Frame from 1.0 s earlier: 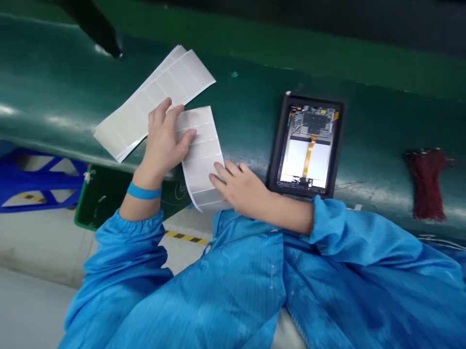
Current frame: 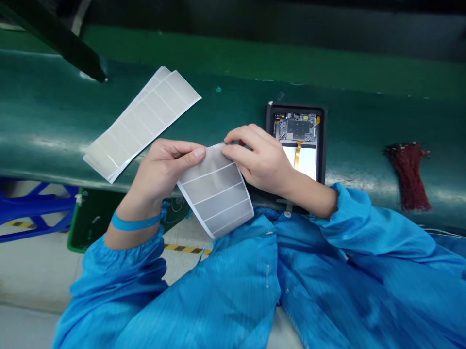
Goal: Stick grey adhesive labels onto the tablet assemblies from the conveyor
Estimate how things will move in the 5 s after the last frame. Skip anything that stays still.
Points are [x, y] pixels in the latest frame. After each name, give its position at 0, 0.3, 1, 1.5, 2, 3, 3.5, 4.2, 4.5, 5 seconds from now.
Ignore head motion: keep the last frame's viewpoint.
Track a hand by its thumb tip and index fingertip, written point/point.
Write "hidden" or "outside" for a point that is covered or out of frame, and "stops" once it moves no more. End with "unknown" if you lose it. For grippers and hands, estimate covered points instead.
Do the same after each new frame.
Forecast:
sheet of grey labels: [217, 190] [214, 182] [226, 173] [210, 167] [169, 156] stops
grey adhesive label: hidden hidden [223, 147] [236, 127] [302, 182] [285, 183] [289, 183] stops
left hand: [211, 153]/[209, 157] [209, 150]/[207, 153] [218, 153]/[221, 145] [196, 130]/[196, 123] [231, 183]/[233, 165] [277, 193]/[288, 183] [276, 193]/[283, 182] [272, 149]/[268, 146] [268, 117]/[262, 116] [270, 111]/[263, 111]
right hand: [235, 148]/[225, 158] [230, 149]/[219, 147] [248, 141]/[241, 149] [255, 124]/[248, 133] [311, 177]/[313, 182] [299, 184]/[298, 188] [304, 185]/[298, 185] [300, 198]/[301, 191] [304, 197]/[301, 191] [309, 196]/[303, 195]

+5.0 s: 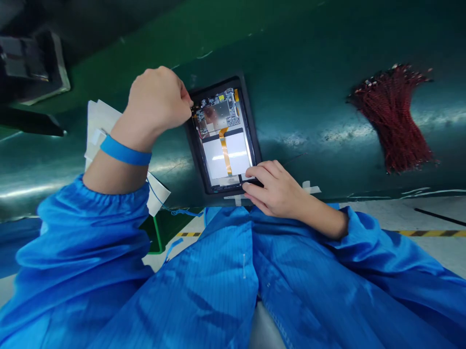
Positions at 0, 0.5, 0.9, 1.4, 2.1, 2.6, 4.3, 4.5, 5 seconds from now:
sheet of grey labels: [151, 191] [151, 191] [151, 191] [151, 191] [151, 191] [151, 191] [114, 152] [71, 161] [77, 245]
tablet assembly in black tray: [221, 138] [221, 138] [221, 138] outside outside stops
tablet assembly: [25, 58] [25, 58] [25, 58] [25, 58] [41, 52] [94, 49] [218, 155] stops
black tray: [48, 73] [48, 73] [48, 73] [48, 73] [66, 58] [77, 73] [237, 117] stops
left hand: [188, 107]/[183, 109] [218, 96]/[194, 91] [139, 78]/[133, 90] [133, 107]/[137, 108] [80, 65]/[67, 62] [110, 85]/[111, 81] [126, 165]/[102, 159] [107, 185]/[113, 174] [62, 223]/[88, 207]
right hand: [249, 191]/[247, 190] [249, 192]/[249, 191] [243, 194]/[244, 194] [233, 54]/[232, 42] [169, 100]/[164, 103] [105, 42]/[126, 62] [137, 146]/[142, 151] [71, 149]/[83, 134] [77, 222]/[62, 187]

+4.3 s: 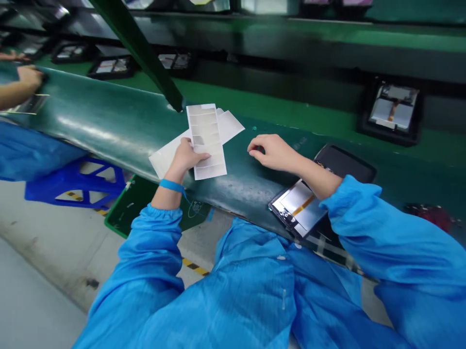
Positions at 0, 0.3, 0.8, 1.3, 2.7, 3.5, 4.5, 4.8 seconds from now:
sheet of grey labels: [206, 142] [218, 138] [230, 196] [256, 203] [230, 170] stops
grey adhesive label: hidden hidden hidden hidden [344, 206] [313, 221] [308, 220] [307, 220]
left hand: [208, 154]/[193, 140] [216, 164]/[213, 157] [214, 174]/[216, 172] [245, 181]/[241, 194] [242, 163]/[235, 146] [294, 216]/[294, 211] [294, 226]/[311, 221] [295, 226]/[309, 219]
right hand: [252, 152]/[250, 156] [229, 134]/[230, 128] [237, 182]/[243, 156] [274, 188]/[261, 179] [349, 210]/[350, 212] [321, 222]/[325, 227] [317, 222]/[322, 225] [316, 220]/[317, 223]

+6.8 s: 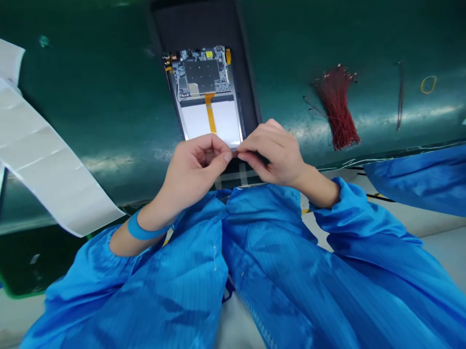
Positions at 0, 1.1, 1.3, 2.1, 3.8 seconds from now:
left hand: [237, 156]/[229, 162] [218, 175]/[228, 167] [219, 172]/[228, 167] [221, 168]/[228, 171] [179, 48]/[146, 38]
right hand: [240, 156]/[238, 156] [239, 164]/[241, 172] [238, 164]/[238, 165] [222, 105]/[222, 76] [222, 104]/[221, 77]

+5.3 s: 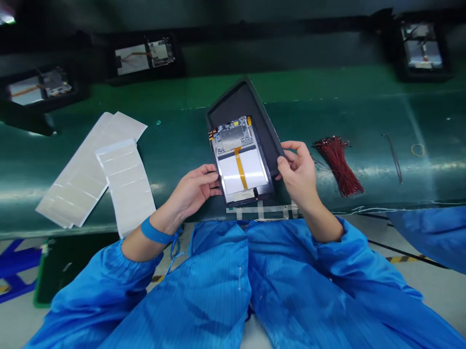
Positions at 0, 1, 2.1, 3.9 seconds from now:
sheet of grey labels: [128, 186] [128, 186] [128, 186] [125, 205]
tablet assembly: [239, 160] [268, 147] [248, 50] [224, 72]
black tray: [251, 121] [277, 122] [259, 46] [290, 98]
tablet assembly in black tray: [144, 56] [144, 56] hidden [247, 158]
left hand: [220, 176]/[220, 172] [249, 156]/[249, 156] unknown
right hand: [274, 160]/[280, 150] [286, 179]/[285, 155] [247, 87]/[248, 72] [113, 164]/[109, 158]

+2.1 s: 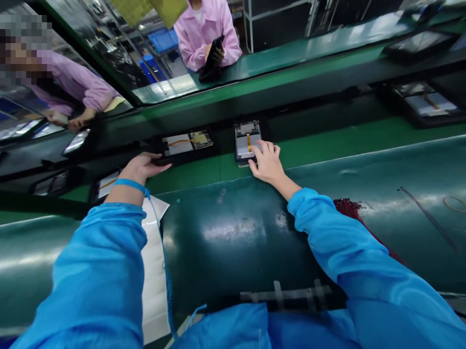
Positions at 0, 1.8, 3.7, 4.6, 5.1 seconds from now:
sheet of grey labels: [153, 276] [145, 300] hidden [159, 291] [159, 291]
tablet assembly: [248, 140] [229, 184] [229, 184] hidden hidden
black tray: [256, 136] [287, 188] stops
grey adhesive label: hidden hidden [254, 262] [266, 269] [266, 270]
right hand: [251, 161]/[251, 149] [144, 254]/[142, 248] [263, 273]/[265, 273] [272, 266]/[275, 271] [272, 265]/[275, 271]

